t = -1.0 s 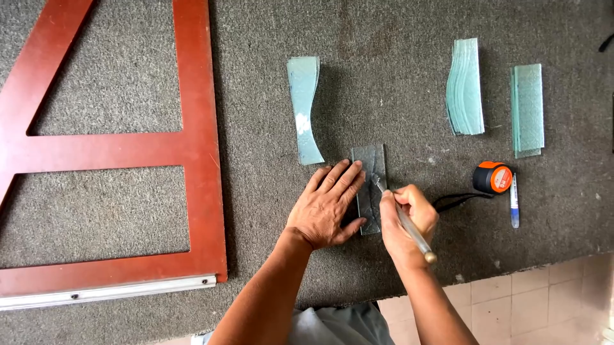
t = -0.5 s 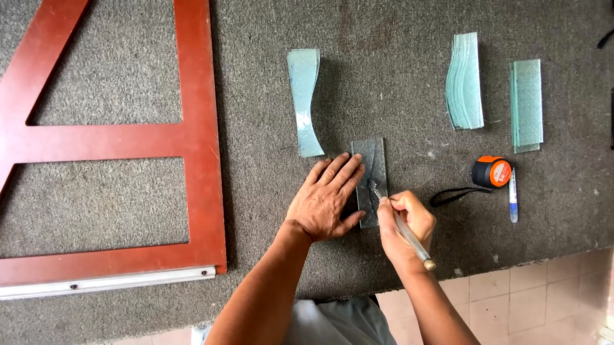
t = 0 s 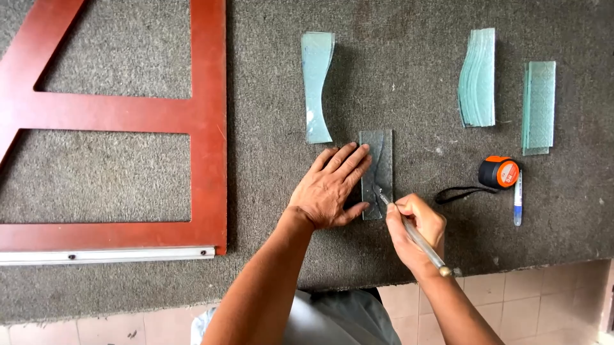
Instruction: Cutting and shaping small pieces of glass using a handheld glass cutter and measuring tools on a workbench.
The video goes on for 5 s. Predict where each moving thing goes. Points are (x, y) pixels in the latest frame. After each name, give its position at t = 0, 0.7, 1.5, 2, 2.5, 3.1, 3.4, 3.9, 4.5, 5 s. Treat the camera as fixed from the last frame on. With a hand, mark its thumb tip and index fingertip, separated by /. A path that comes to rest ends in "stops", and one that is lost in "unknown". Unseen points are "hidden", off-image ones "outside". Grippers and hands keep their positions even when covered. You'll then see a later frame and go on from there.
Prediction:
glass cutter with brass end: (415, 235) (419, 251) (401, 182) (441, 191) (454, 195) (424, 183) (430, 175) (424, 155) (490, 100) (568, 130)
scored clear glass piece: (377, 174) (377, 174) (387, 161) (417, 168) (440, 163) (429, 149) (430, 145) (429, 137) (488, 89) (483, 101)
concave cut glass piece: hidden hidden hidden hidden hidden (367, 129) (334, 90) (338, 82) (325, 89) (327, 92)
left hand: (363, 207)/(367, 156) (358, 202)/(364, 154) (364, 210)/(362, 201) (406, 207)/(404, 230) (422, 205)/(421, 237) (372, 185)/(378, 207) (322, 125)/(328, 154) (339, 114)/(303, 116) (329, 93)/(298, 37) (329, 89)/(309, 25)
right hand: (393, 206)/(395, 222) (395, 230)/(402, 238) (390, 203)/(410, 190) (414, 211)/(421, 220) (434, 211)/(431, 234) (414, 198)/(419, 215) (424, 185)/(436, 203) (414, 173)/(431, 171) (472, 118)/(492, 122) (527, 142)/(547, 145)

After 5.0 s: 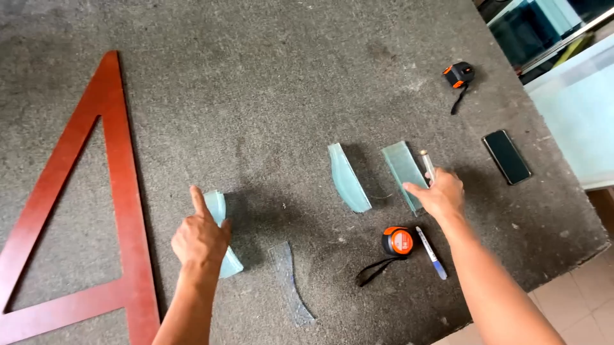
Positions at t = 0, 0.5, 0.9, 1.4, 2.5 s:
glass cutter with brass end: (429, 167) (414, 169) (413, 221) (339, 298) (317, 307)
concave cut glass piece: (221, 230) (217, 243) stops
rectangular clear glass piece: (406, 172) (398, 176) (390, 225) (328, 295) (308, 303)
left hand: (226, 224)/(190, 190) (221, 233)/(192, 194) (204, 232)/(198, 199) (221, 225)/(200, 203) (211, 232)/(194, 204)
right hand: (407, 188)/(426, 181) (400, 189)/(423, 185) (391, 236)/(413, 231) (326, 319)/(345, 301) (308, 325)/(327, 306)

